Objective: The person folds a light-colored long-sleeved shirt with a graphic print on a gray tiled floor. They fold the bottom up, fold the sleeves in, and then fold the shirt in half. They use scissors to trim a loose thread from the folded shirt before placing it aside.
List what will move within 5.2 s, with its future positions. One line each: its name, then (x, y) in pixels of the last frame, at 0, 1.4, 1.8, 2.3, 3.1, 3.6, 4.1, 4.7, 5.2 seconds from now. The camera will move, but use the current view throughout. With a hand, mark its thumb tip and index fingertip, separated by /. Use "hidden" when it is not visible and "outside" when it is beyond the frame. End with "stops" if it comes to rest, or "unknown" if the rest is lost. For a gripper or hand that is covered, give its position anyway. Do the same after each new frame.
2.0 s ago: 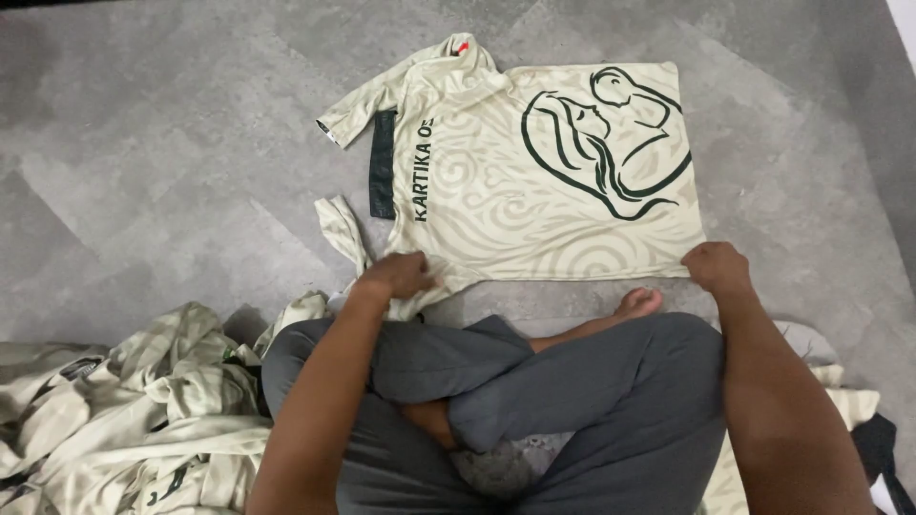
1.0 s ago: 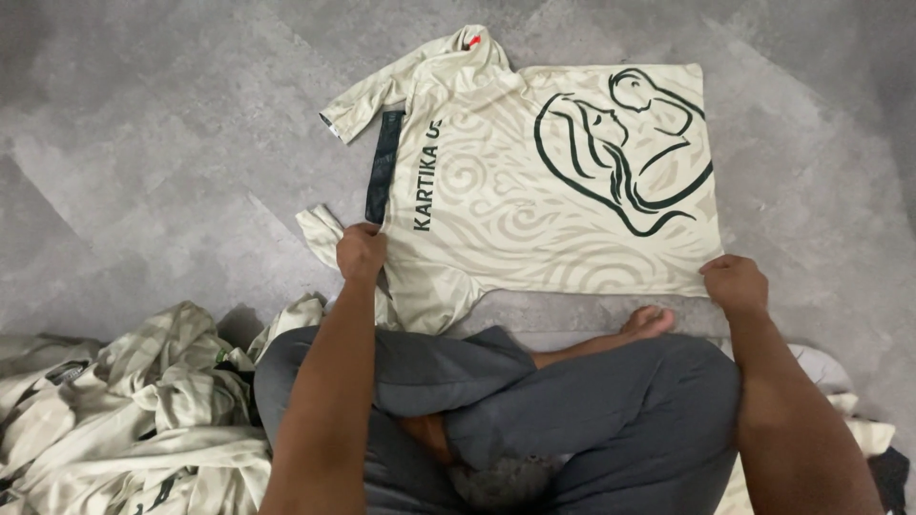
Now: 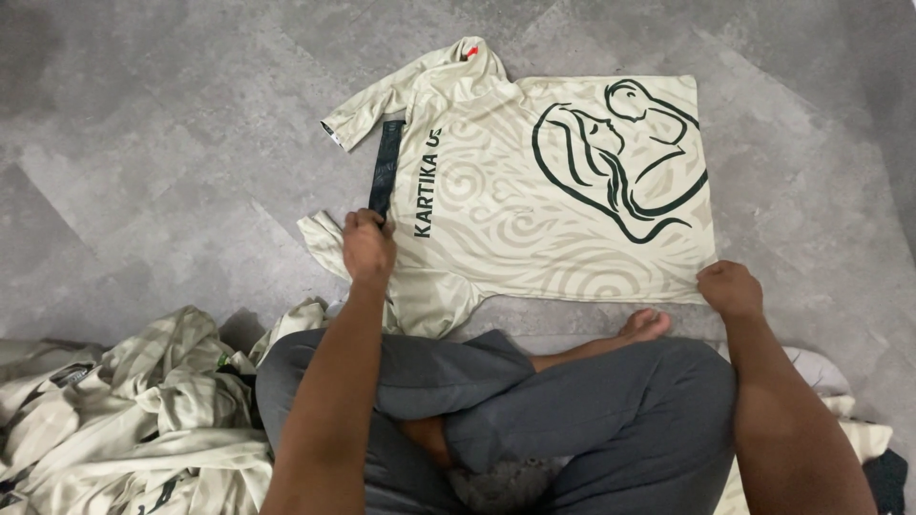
left hand: (384, 223)/(378, 221) (446, 301)/(459, 287) (438, 305)/(456, 283) (437, 295)/(451, 275) (416, 274)/(415, 262) (412, 290)/(420, 267) (395, 225)/(353, 185) (365, 214)/(363, 210) (382, 186)/(368, 170)
right hand: (704, 278)/(699, 282) (691, 296)/(680, 279) (715, 272)/(708, 274) (681, 273)/(706, 241) (700, 257)/(701, 249) (688, 257)/(688, 257) (705, 250)/(728, 234) (690, 257)/(685, 247) (683, 255)/(683, 246)

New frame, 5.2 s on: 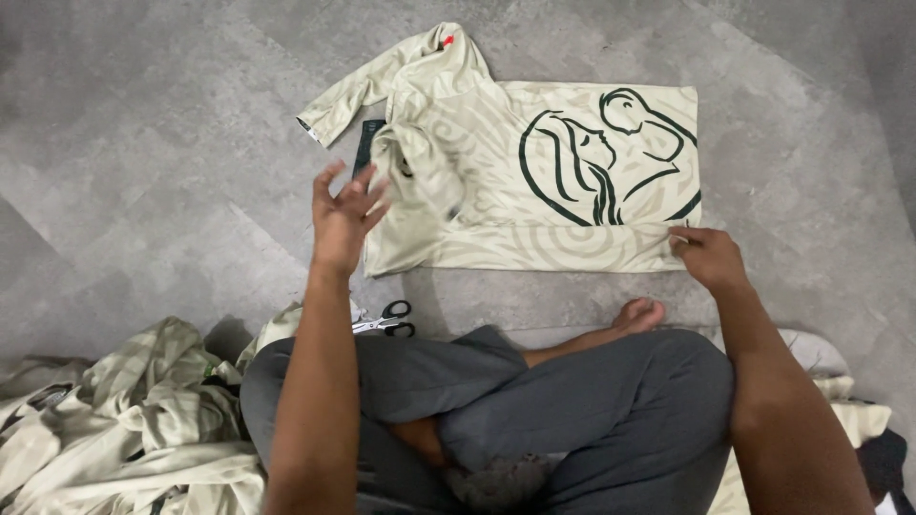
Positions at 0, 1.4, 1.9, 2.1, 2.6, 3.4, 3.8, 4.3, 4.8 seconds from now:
left hand: (358, 184)/(344, 168) (369, 207)/(355, 180) (363, 263)/(364, 249) (366, 250)/(368, 239) (365, 264)/(359, 256) (388, 219)/(376, 214) (393, 202)/(370, 198) (382, 205)/(374, 206) (366, 258)/(362, 254)
right hand: (676, 241)/(676, 231) (679, 234)/(695, 209) (680, 246)/(736, 217) (687, 246)/(740, 212) (683, 260)/(724, 236) (690, 241)/(713, 222) (686, 233)/(719, 214) (684, 242)/(723, 226) (698, 269)/(731, 251)

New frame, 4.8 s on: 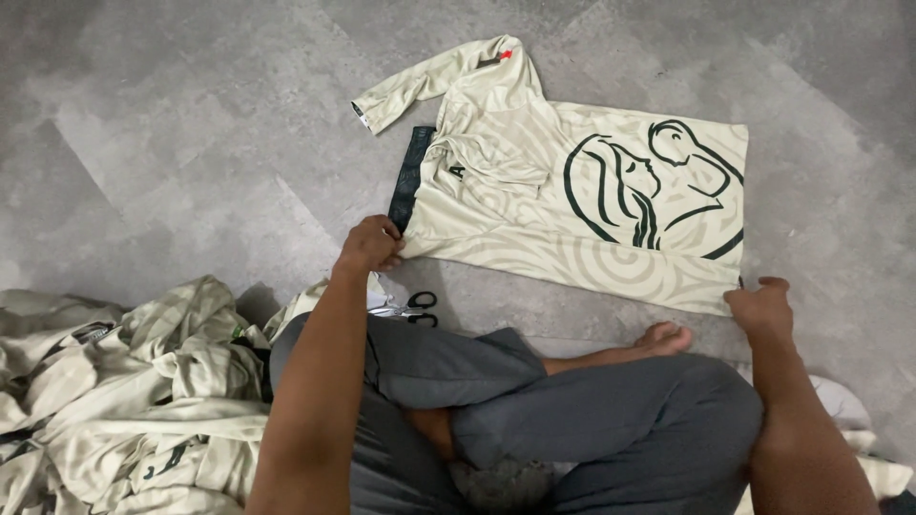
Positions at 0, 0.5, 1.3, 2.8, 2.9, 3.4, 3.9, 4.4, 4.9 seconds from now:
left hand: (403, 243)/(400, 239) (393, 242)/(399, 238) (401, 248)/(397, 253) (459, 246)/(439, 247) (453, 243)/(436, 244) (472, 265)/(462, 270) (468, 260)/(459, 263) (472, 264)/(464, 272) (464, 262)/(448, 250)
right hand: (731, 297)/(766, 285) (731, 295)/(763, 285) (726, 298)/(744, 302) (705, 269)/(710, 277) (674, 283)/(670, 278) (641, 249)/(646, 233) (525, 196)/(522, 184) (626, 221)/(626, 206) (643, 220)/(643, 224)

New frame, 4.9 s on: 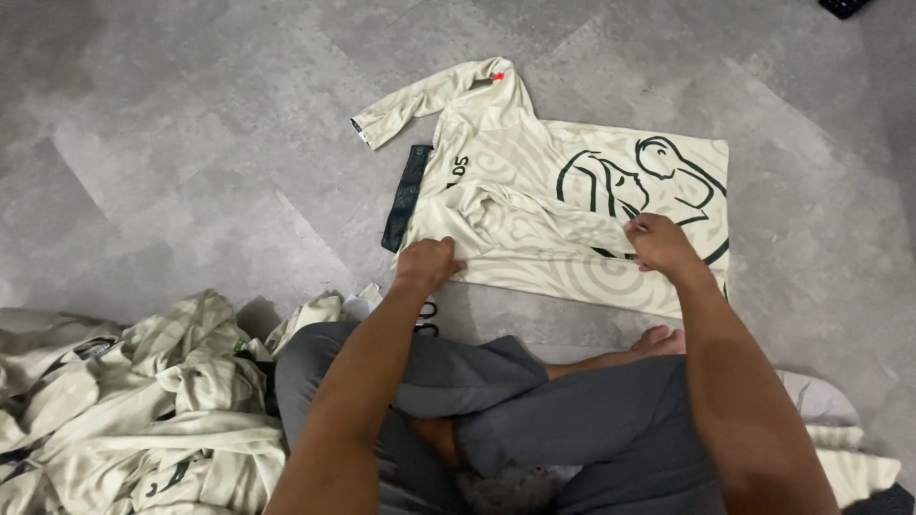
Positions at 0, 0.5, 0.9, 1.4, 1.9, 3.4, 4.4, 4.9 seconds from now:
left hand: (460, 267)/(444, 256) (463, 263)/(445, 244) (451, 221)/(453, 197) (437, 260)/(438, 250) (429, 266)/(418, 248) (427, 259)/(410, 241) (450, 249)/(440, 243) (431, 244)/(421, 241)
right hand: (630, 223)/(630, 228) (697, 271)/(679, 257) (679, 263)/(681, 251) (693, 248)/(702, 236) (687, 248)/(702, 238) (722, 280)/(713, 264) (718, 277)/(706, 273) (676, 255)/(679, 240)

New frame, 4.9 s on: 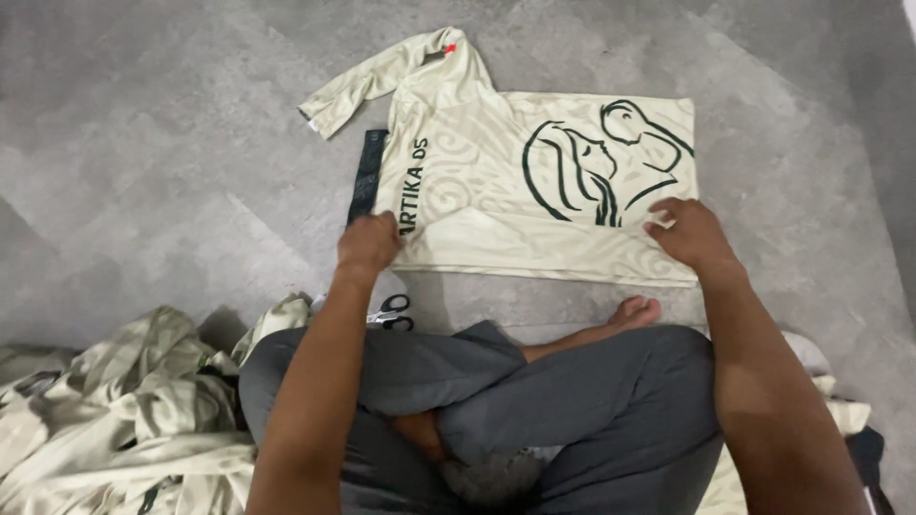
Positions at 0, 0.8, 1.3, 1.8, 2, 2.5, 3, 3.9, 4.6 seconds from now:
left hand: (397, 238)/(387, 235) (405, 254)/(395, 246) (415, 260)/(394, 248) (430, 262)/(413, 255) (426, 262)/(411, 259) (432, 260)/(414, 258) (434, 262)/(415, 267) (433, 259)/(414, 262) (418, 258)/(403, 259)
right hand: (648, 228)/(650, 212) (493, 220)/(486, 204) (500, 212)/(492, 193) (453, 279)/(451, 238) (481, 262)/(490, 224) (614, 233)/(615, 207) (675, 249)/(679, 244) (684, 261)/(710, 264) (683, 260)/(703, 243)

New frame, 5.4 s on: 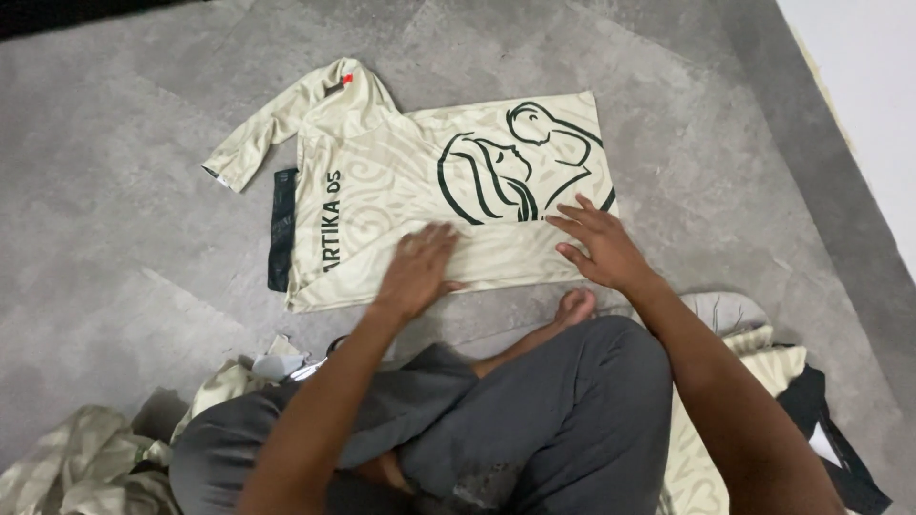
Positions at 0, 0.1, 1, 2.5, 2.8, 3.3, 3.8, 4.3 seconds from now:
cream long-sleeved shirt with dark graphic print: (447, 197) (447, 197) (447, 197) (445, 215) (449, 228) (441, 234) stops
left hand: (463, 289)/(457, 237) (490, 281)/(484, 232) (395, 269)/(367, 224) (300, 316)/(279, 333) (295, 339)/(278, 340) (284, 303)/(234, 308) (294, 189)/(278, 176) (269, 152)/(268, 155)
right hand: (559, 244)/(549, 222) (553, 253)/(537, 225) (553, 260)/(555, 221) (558, 263)/(565, 222) (559, 267)/(567, 235) (561, 245)/(567, 224) (571, 151)/(563, 129) (566, 118)/(559, 112)

